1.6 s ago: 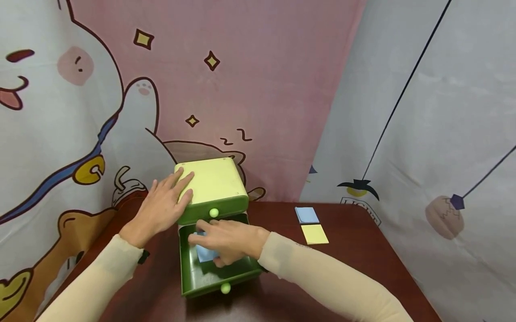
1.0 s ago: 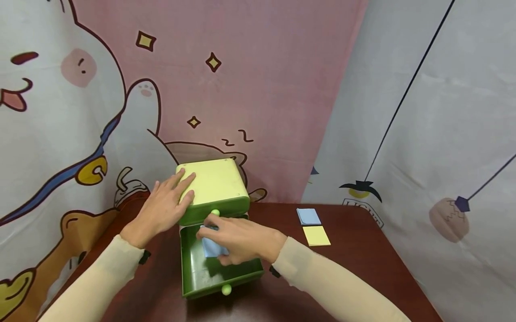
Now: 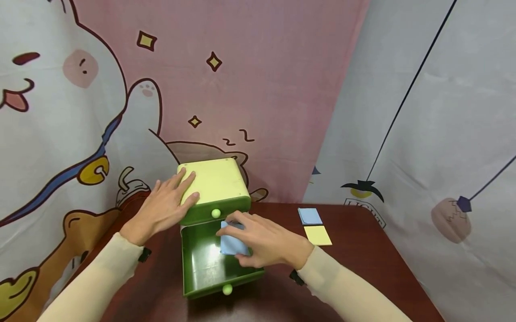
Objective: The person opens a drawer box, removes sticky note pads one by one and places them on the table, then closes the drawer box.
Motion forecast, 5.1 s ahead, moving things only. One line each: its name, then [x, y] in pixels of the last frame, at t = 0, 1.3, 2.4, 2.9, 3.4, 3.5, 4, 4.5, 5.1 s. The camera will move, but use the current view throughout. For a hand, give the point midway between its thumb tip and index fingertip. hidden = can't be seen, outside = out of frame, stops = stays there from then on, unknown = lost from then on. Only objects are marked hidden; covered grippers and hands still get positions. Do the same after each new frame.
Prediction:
blue sticky note pad: [233, 241] [248, 236] [274, 225] [286, 222] [298, 219] [300, 218] [310, 217] [321, 214] [326, 213]
right hand: [232, 248] [250, 244] [279, 232] [290, 229] [302, 225] [304, 225] [315, 222] [324, 219] [330, 218]

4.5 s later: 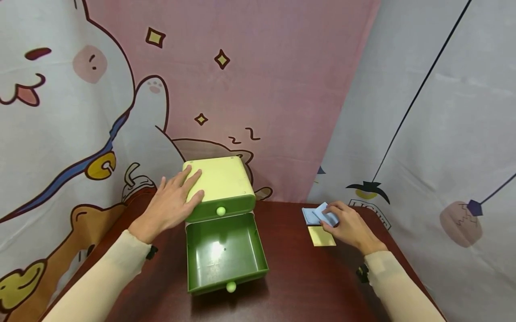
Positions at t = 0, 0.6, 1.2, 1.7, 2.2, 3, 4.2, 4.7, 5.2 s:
right hand: [329, 219] [334, 219] [337, 218] [340, 216] [339, 215] [338, 218] [334, 211] [324, 211] [311, 214]

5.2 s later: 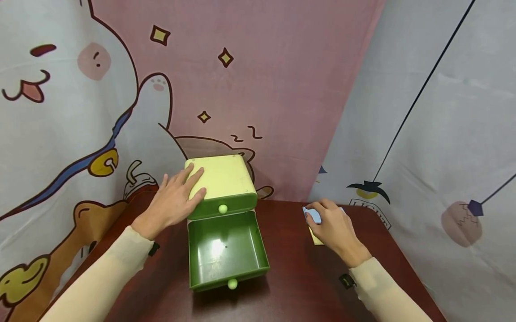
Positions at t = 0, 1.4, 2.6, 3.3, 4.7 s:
right hand: [313, 212] [277, 248] [242, 288] [237, 295] [232, 270]

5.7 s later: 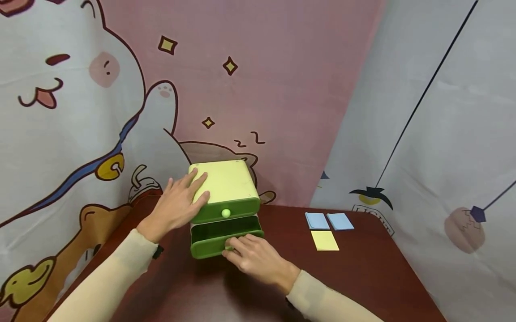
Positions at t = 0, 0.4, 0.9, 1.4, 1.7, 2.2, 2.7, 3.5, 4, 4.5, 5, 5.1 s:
green drawer with round knob: [225, 238] [226, 235] [226, 232] [224, 229] stops
right hand: [231, 254] [231, 248] [230, 242] [228, 237] [229, 237] [229, 236] [230, 241] [230, 250] stops

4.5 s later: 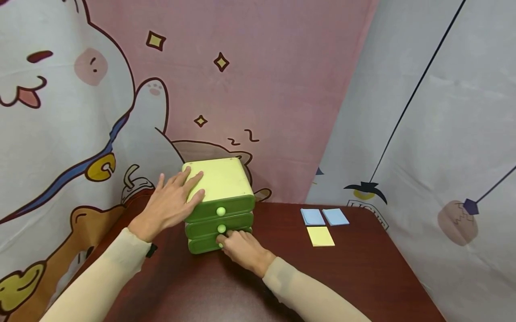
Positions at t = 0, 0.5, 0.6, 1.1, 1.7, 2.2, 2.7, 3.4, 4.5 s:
green drawer with round knob: [216, 243] [216, 243] [216, 243] [217, 246] [218, 248] [219, 251] [221, 255] [223, 259] [223, 265]
right hand: [228, 246] [228, 246] [228, 245] [229, 250] [232, 257] [235, 263] [237, 270] [239, 279] [242, 289]

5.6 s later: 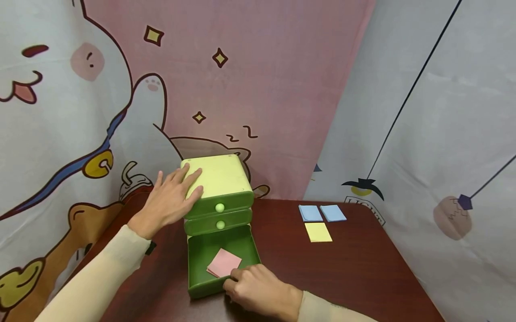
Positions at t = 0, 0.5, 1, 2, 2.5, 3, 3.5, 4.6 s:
right hand: [238, 290] [233, 286] [231, 267] [229, 273] [228, 274] [226, 274] [227, 271] [229, 267]

